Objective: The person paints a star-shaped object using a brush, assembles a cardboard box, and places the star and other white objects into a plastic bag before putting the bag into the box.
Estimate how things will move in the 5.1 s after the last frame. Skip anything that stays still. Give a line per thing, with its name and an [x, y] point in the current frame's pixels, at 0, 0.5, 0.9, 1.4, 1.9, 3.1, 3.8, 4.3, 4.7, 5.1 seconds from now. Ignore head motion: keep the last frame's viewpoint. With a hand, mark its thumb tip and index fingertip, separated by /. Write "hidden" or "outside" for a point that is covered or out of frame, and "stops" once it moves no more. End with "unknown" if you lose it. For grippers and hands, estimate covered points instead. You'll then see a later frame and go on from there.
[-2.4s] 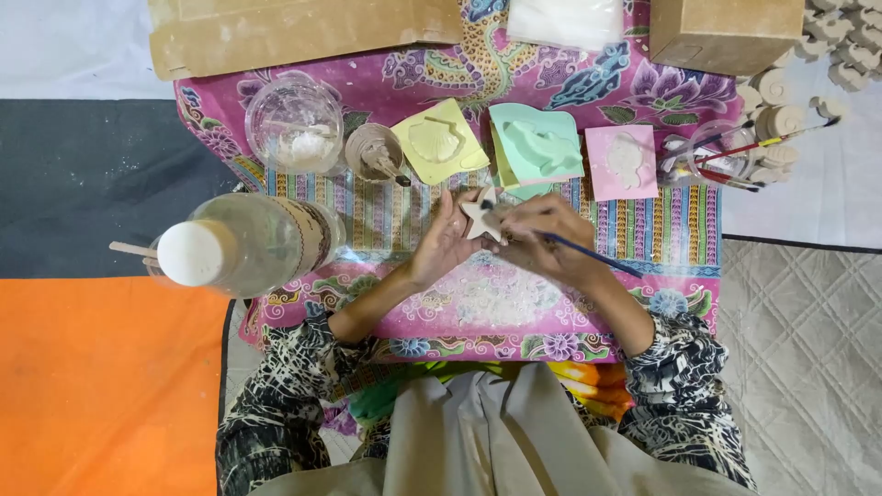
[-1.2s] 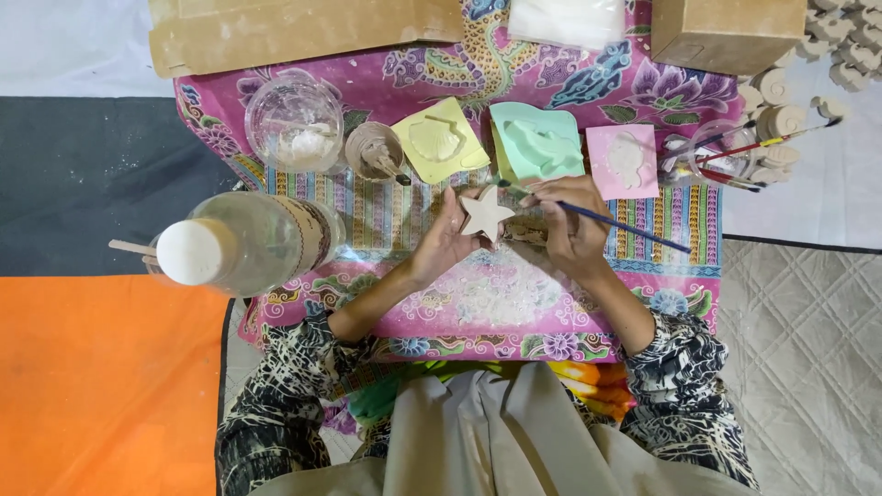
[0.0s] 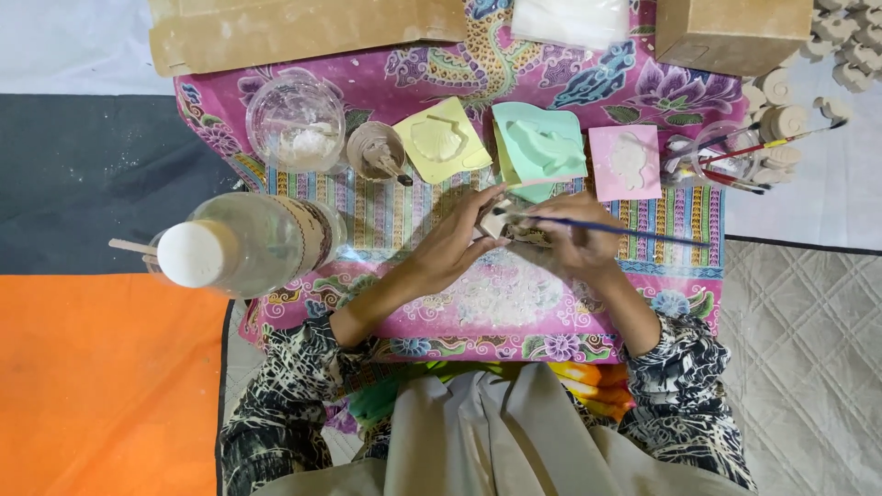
blue-handled paintbrush: [604, 227] [592, 241] [600, 229] [609, 214] [601, 230] [554, 235] [601, 262] [617, 244] [602, 229] [605, 231]
left hand: [501, 239]/[503, 183] [498, 234]/[498, 177] [501, 235]/[499, 178] [499, 234]/[496, 174] [500, 232]/[494, 173] [492, 221]/[494, 196] [480, 213]/[490, 191] stops
right hand: [544, 219]/[540, 214] [536, 228]/[527, 222] [552, 212]/[543, 207] [550, 218]/[542, 216] [552, 205]/[544, 205] [509, 217]/[505, 188] [546, 249]/[542, 242] [574, 228]/[562, 222] [566, 219]/[548, 213] [567, 228]/[549, 227]

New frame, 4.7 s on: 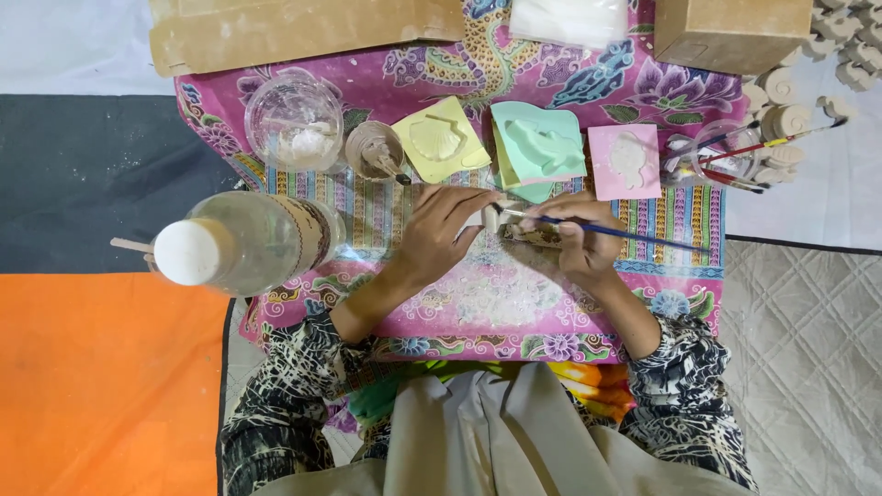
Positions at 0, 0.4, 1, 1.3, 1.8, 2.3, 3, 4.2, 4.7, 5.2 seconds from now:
blue-handled paintbrush: [604, 230] [607, 231] [582, 257] [586, 248] [586, 249] [616, 240] [595, 236] [546, 211] [551, 213] [614, 204]
right hand: [567, 220]/[549, 213] [568, 229]/[550, 228] [542, 238]/[531, 230] [539, 233]/[533, 225] [546, 232]/[539, 225] [581, 227]/[568, 218] [553, 231]/[541, 230] [518, 230]/[509, 211] [512, 233]/[511, 206] [582, 206]/[575, 192]

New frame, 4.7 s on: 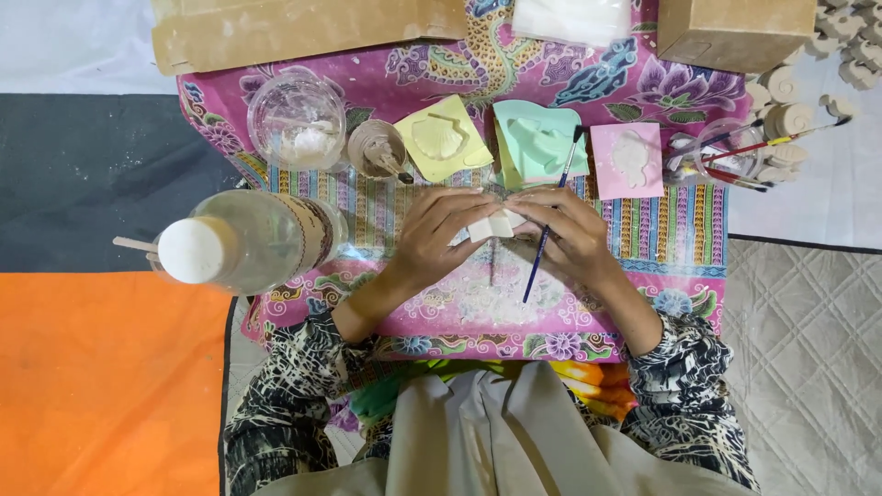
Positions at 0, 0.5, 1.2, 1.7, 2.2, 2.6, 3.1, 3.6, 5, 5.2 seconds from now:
blue-handled paintbrush: [551, 214] [614, 204] [603, 246] [582, 244] [589, 244] [593, 248] [606, 246] [610, 244] [571, 266] [567, 258]
right hand: [513, 233]/[512, 207] [582, 206]/[576, 192] [571, 236]/[557, 232] [551, 237]/[538, 235] [557, 236]/[543, 233] [563, 235]/[551, 234] [569, 233]/[555, 234] [574, 227]/[563, 224] [535, 253]/[525, 248] [541, 248]/[529, 242]

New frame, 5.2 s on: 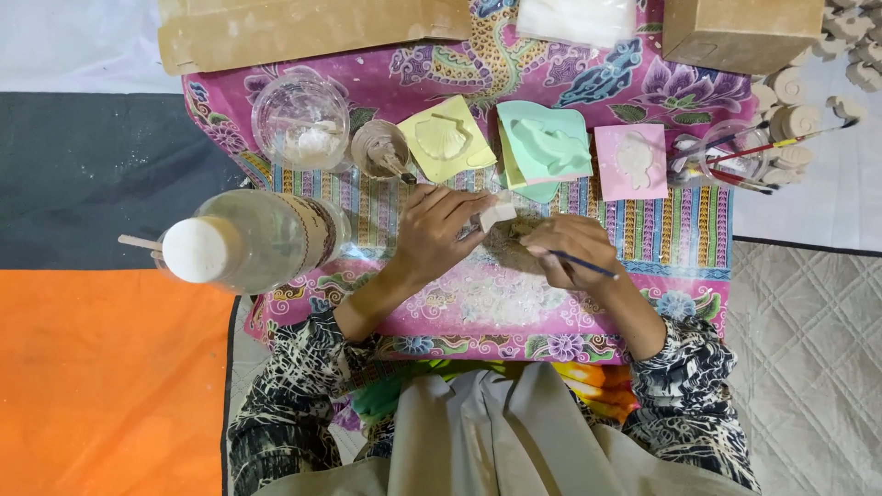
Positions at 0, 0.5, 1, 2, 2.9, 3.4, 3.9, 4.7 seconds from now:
blue-handled paintbrush: [568, 258] [571, 248] [580, 248] [541, 204] [632, 256] [598, 251] [610, 241] [609, 210]
left hand: [489, 214]/[490, 200] [482, 210]/[493, 197] [483, 215]/[494, 197] [495, 221]/[491, 183] [478, 210]/[485, 193] [483, 219]/[489, 198] [488, 220]/[492, 200] [491, 232]/[495, 229]
right hand: [541, 247]/[529, 241] [535, 237]/[522, 230] [543, 236]/[532, 231] [517, 231]/[500, 206] [585, 234]/[578, 229] [555, 235]/[554, 232] [572, 226]/[568, 223] [574, 206]/[565, 203]

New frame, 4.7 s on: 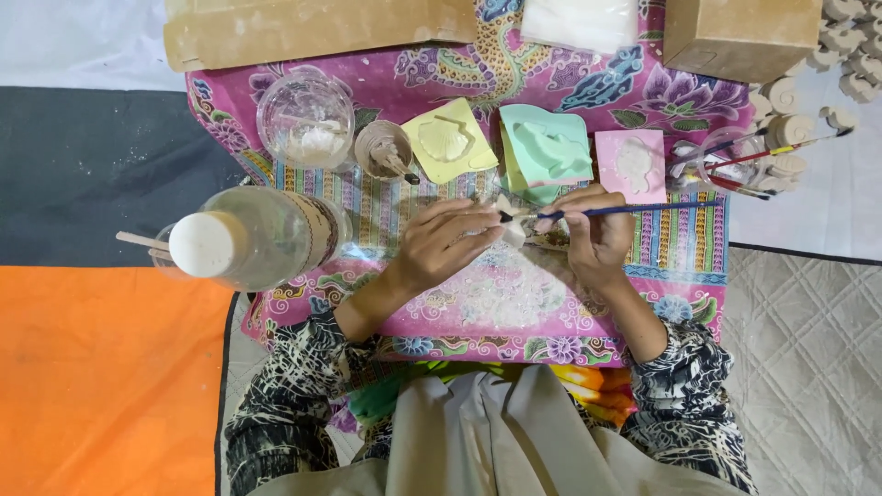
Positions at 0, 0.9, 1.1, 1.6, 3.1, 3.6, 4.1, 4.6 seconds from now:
blue-handled paintbrush: [611, 211] [634, 190] [633, 188] [625, 198] [707, 208] [829, 142] [782, 145] [784, 142]
left hand: [493, 232]/[497, 229] [498, 246]/[503, 247] [498, 242]/[502, 243] [497, 236]/[503, 239] [497, 232]/[505, 231] stops
right hand: [576, 206]/[567, 204] [594, 194]/[579, 197] [614, 195]/[599, 196] [587, 202]/[574, 205] [690, 208]/[689, 180] [793, 144]/[807, 136] [741, 168]/[763, 143] [597, 226]/[595, 205]

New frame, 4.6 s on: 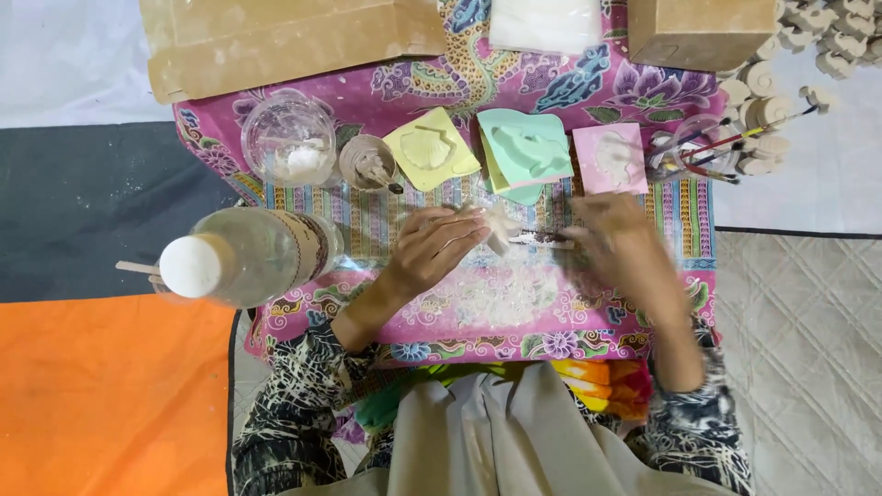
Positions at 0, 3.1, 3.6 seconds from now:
flat brown cardboard box blank: [294, 39] [294, 39] [283, 5]
left hand: [479, 231]/[483, 231] [526, 275]/[498, 261] [525, 266]/[499, 258]
right hand: [575, 225]/[572, 204] outside outside

